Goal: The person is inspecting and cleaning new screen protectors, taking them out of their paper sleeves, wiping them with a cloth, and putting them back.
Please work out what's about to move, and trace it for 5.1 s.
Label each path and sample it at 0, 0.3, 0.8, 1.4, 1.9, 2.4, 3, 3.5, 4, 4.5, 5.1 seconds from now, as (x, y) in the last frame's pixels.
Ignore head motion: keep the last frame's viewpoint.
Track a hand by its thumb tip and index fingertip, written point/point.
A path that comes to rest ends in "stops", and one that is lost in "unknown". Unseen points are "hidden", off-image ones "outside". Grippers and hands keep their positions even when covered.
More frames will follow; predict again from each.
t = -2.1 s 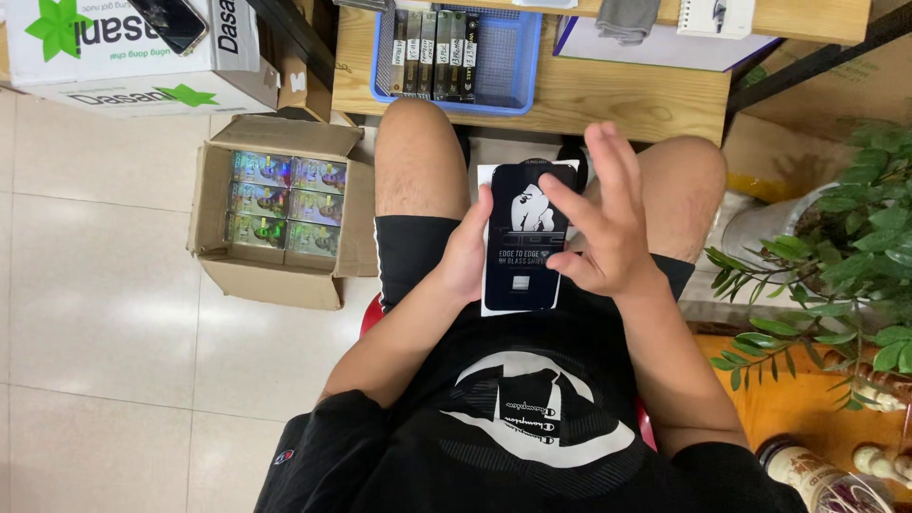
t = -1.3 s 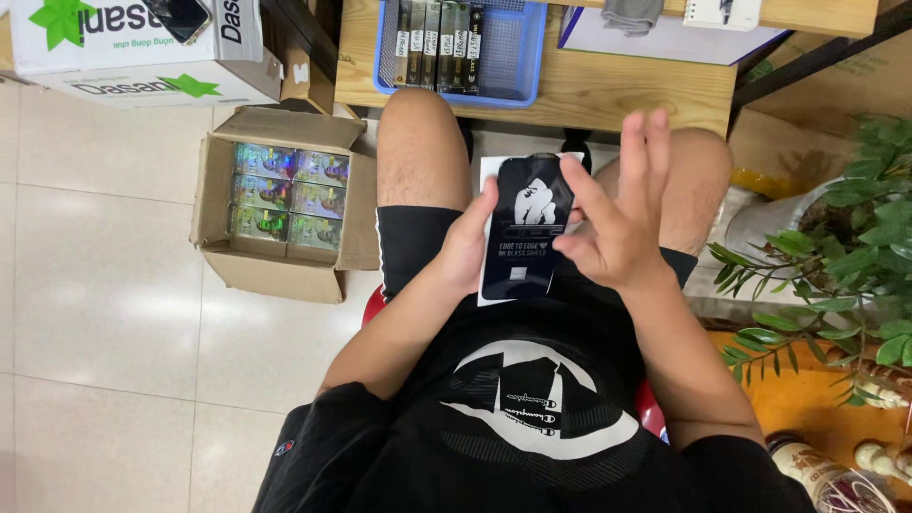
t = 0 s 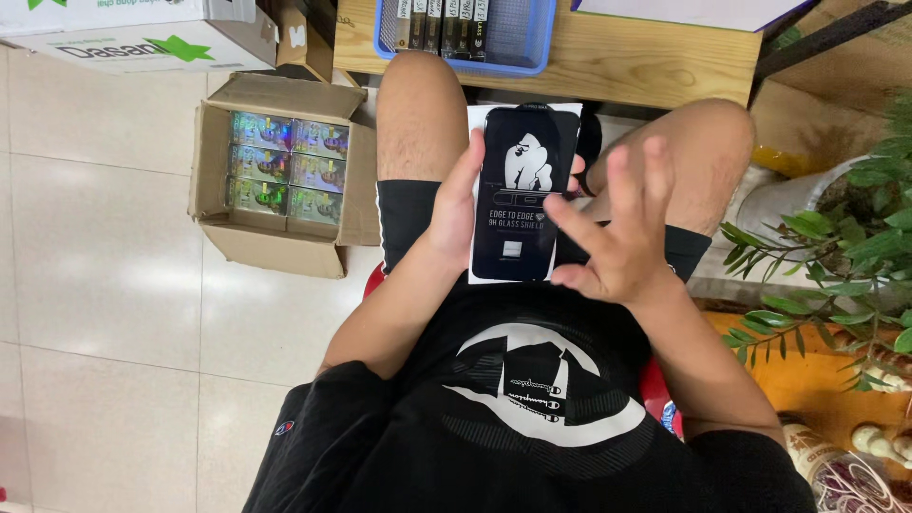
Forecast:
black glass screen protector with gorilla print: (523, 194) (538, 197) (536, 228) (526, 209) (520, 208) (511, 190) (494, 146) (495, 147) (492, 156) (493, 152) (525, 180)
white paper sleeve: (476, 118) (499, 130) (508, 154) (498, 144) (479, 131) (554, 222) (547, 186) (554, 183) (552, 199) (557, 196) (494, 171)
left hand: (477, 127)/(563, 149) (484, 129)/(574, 161) (498, 166)/(576, 179) (492, 163)/(557, 162) (483, 146)/(561, 163) (486, 120)/(545, 141) (450, 79)/(534, 81) (436, 87)/(518, 74) (431, 101)/(469, 74) (428, 100)/(465, 67) (491, 131)/(508, 79)
right hand: (547, 284)/(536, 203) (518, 323)/(478, 269) (541, 274)/(505, 178) (533, 243)/(518, 141) (557, 227)/(579, 119) (552, 257)/(554, 161) (554, 306)/(538, 214) (536, 305)/(531, 225) (518, 303)/(505, 242) (533, 300)/(527, 232) (541, 312)/(506, 242)

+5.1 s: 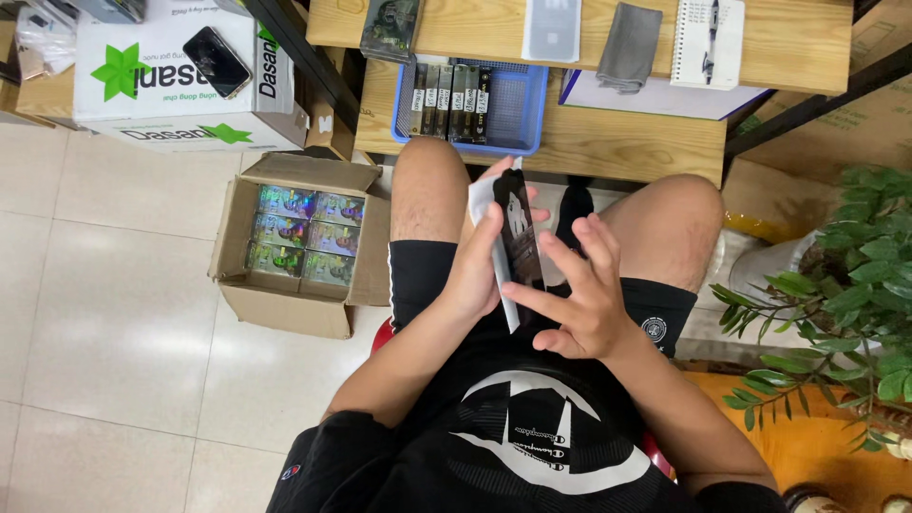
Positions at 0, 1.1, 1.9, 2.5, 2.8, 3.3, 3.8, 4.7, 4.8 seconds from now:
black glass screen protector with gorilla print: (519, 242) (545, 247) (604, 221) (592, 248) (587, 246) (587, 254) (581, 236) (549, 126) (557, 110)
white paper sleeve: (492, 235) (526, 247) (496, 232) (499, 261) (504, 268) (505, 270) (509, 241) (512, 192) (513, 177)
left hand: (488, 202)/(502, 162) (559, 302)/(513, 187) (514, 243)/(484, 166) (510, 266)/(495, 191) (514, 282)/(503, 202) (514, 283)/(505, 201) (523, 253)/(512, 184) (512, 92)/(579, 102) (520, 79)/(586, 98)
right hand: (535, 358)/(503, 295) (573, 284)/(547, 192) (698, 177)/(606, 127) (685, 204)/(598, 150) (668, 197)/(594, 151) (671, 213)/(598, 155) (652, 187)/(586, 147) (602, 63)/(601, 37) (606, 56)/(605, 17)

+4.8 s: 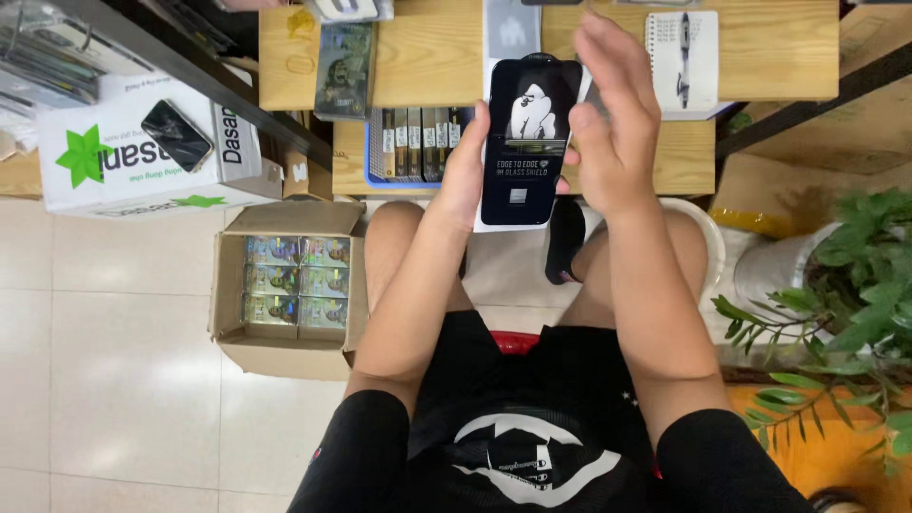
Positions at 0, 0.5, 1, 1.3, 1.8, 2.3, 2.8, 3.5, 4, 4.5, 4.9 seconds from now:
black glass screen protector with gorilla print: (527, 140) (523, 115) (486, 44) (487, 56) (538, 101) (505, 59) (538, 106) (516, 88) (503, 100) (512, 85) (520, 85)
white paper sleeve: (482, 224) (496, 46) outside outside (524, 32) (557, 1) (532, 37) (569, 41) (557, 47) (569, 23) (492, 23)
gray cleaning cloth: (612, 25) (612, 25) (612, 25) (612, 25) (612, 25) (612, 25) (612, 25) (612, 25) (608, 33) (617, 44) (613, 32)
left hand: (479, 108)/(562, 120) (488, 72)/(554, 86) (435, 5)/(532, 22) (435, 13)/(526, 18) (507, 52)/(572, 89) (456, 16)/(535, 25) (515, 55)/(562, 90) (476, 44)/(550, 52) (449, 55)/(543, 62) (463, 35)/(549, 56) (489, 44)/(549, 46)
right hand: (581, 98)/(577, 39) (560, 109)/(542, 41) (495, 188)/(468, 131) (502, 193)/(469, 139) (591, 91)/(579, 17) (490, 196)/(457, 142) (563, 111)/(542, 35) (661, 7)/outside (609, 53)/(647, 40) (606, 46)/(614, 41) (625, 34)/(618, 38)

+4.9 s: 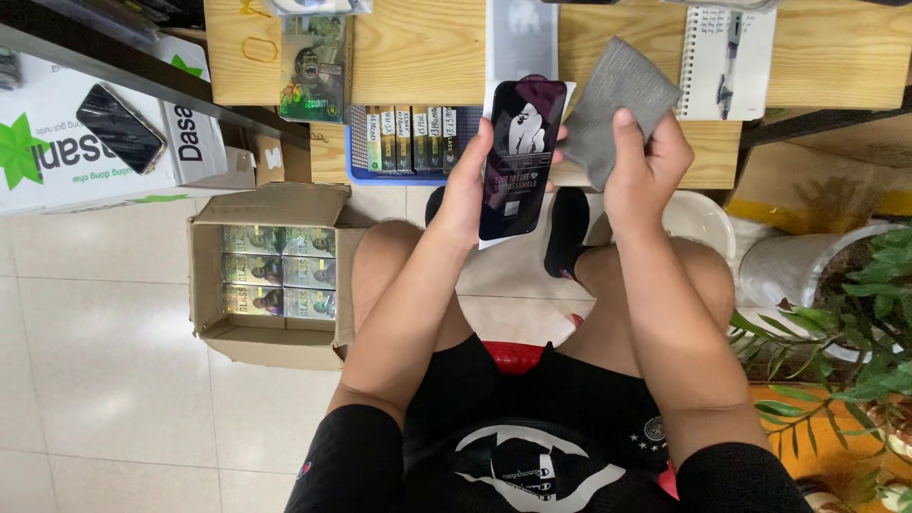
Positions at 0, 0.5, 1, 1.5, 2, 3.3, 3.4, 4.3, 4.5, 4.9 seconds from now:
black glass screen protector with gorilla print: (519, 158) (513, 190) (481, 117) (491, 137) (513, 207) (527, 167) (534, 170) (470, 123) (504, 141) (539, 178)
white paper sleeve: (489, 97) (495, 100) (432, 67) (449, 77) (569, 90) (501, 102) (507, 109) (412, 65) (460, 86) (517, 118)
gray cleaning cloth: (616, 108) (551, 129) (495, 184) (574, 166) (547, 136) (606, 138) (609, 134) (534, 185) (557, 167) (616, 126)
left hand: (486, 122)/(549, 116) (497, 126)/(542, 112) (433, 94)/(513, 88) (445, 107)/(510, 88) (516, 134)/(548, 125) (503, 127)/(564, 120) (513, 134)/(571, 125) (416, 96)/(499, 75) (460, 115)/(526, 99) (517, 143)/(550, 126)
right hand: (629, 111)/(621, 110) (548, 153)/(533, 126) (493, 213)/(470, 191) (583, 168)/(578, 167) (531, 156)/(523, 133) (598, 121)/(611, 109) (592, 116)/(612, 100) (521, 178)/(545, 184) (542, 155)/(564, 159) (596, 111)/(620, 116)

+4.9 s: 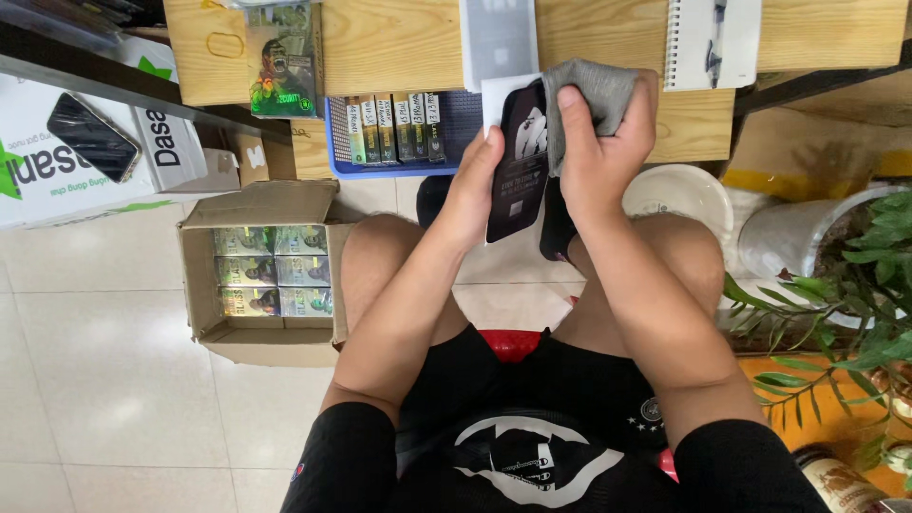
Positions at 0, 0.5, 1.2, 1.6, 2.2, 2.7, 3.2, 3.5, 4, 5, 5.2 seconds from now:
black glass screen protector with gorilla print: (520, 162) (518, 178) (470, 130) (457, 126) (503, 200) (457, 100) (433, 124) (445, 124) (491, 140) (519, 171) (500, 103)
white paper sleeve: (493, 100) (504, 107) (416, 64) (398, 59) (480, 115) (401, 62) (495, 164) (504, 179) (443, 75) (497, 103) (463, 88)
gray cleaning cloth: (591, 103) (560, 124) (468, 226) (531, 190) (527, 101) (484, 155) (463, 245) (557, 184) (562, 127) (550, 123) (518, 150)
left hand: (495, 127)/(529, 106) (507, 135)/(537, 108) (422, 96)/(500, 89) (402, 88)/(477, 67) (498, 123)/(523, 113) (413, 89)/(488, 81) (368, 89)/(454, 60) (376, 90)/(469, 65) (441, 103)/(521, 90) (496, 132)/(551, 137) (466, 120)/(520, 109)
right hand: (574, 87)/(600, 92) (551, 109)/(571, 100) (465, 199)/(452, 202) (502, 191)/(519, 180) (504, 135)/(515, 98) (457, 216)/(435, 181) (487, 248)/(458, 244) (599, 147)/(580, 150) (577, 124)/(577, 125) (573, 124)/(587, 112) (502, 164)/(488, 147)

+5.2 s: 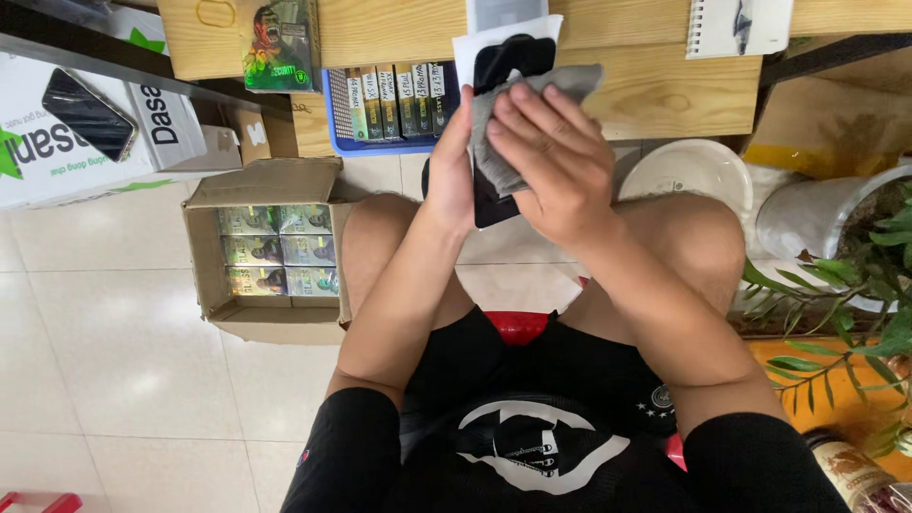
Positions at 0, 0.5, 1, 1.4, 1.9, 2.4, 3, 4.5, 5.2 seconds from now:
black glass screen protector with gorilla print: (506, 74) (452, 93) (521, 140) (514, 157) (470, 92) (413, 107) (487, 131) (471, 107) (517, 138)
white paper sleeve: (466, 57) (388, 32) (488, 79) (488, 80) (412, 43) (484, 156) (427, 48) (408, 43) (466, 58)
gray cleaning cloth: (524, 125) (476, 183) (560, 75) (543, 92) (486, 151) (486, 248) (600, 130) (588, 101) (630, 77)
left hand: (470, 93)/(528, 80) (392, 68)/(474, 38) (493, 109)/(520, 70) (494, 110)/(522, 74) (420, 79)/(498, 66) (341, 71)/(437, 33) (421, 94)/(516, 69) (416, 74)/(491, 39) (458, 97)/(551, 83)
right hand: (508, 141)/(492, 123) (475, 193)/(449, 189) (544, 90)/(559, 58) (531, 115)/(529, 81) (470, 177)/(442, 168) (478, 268)/(470, 245) (597, 108)/(610, 79) (597, 69)/(601, 83) (638, 70)/(628, 57)

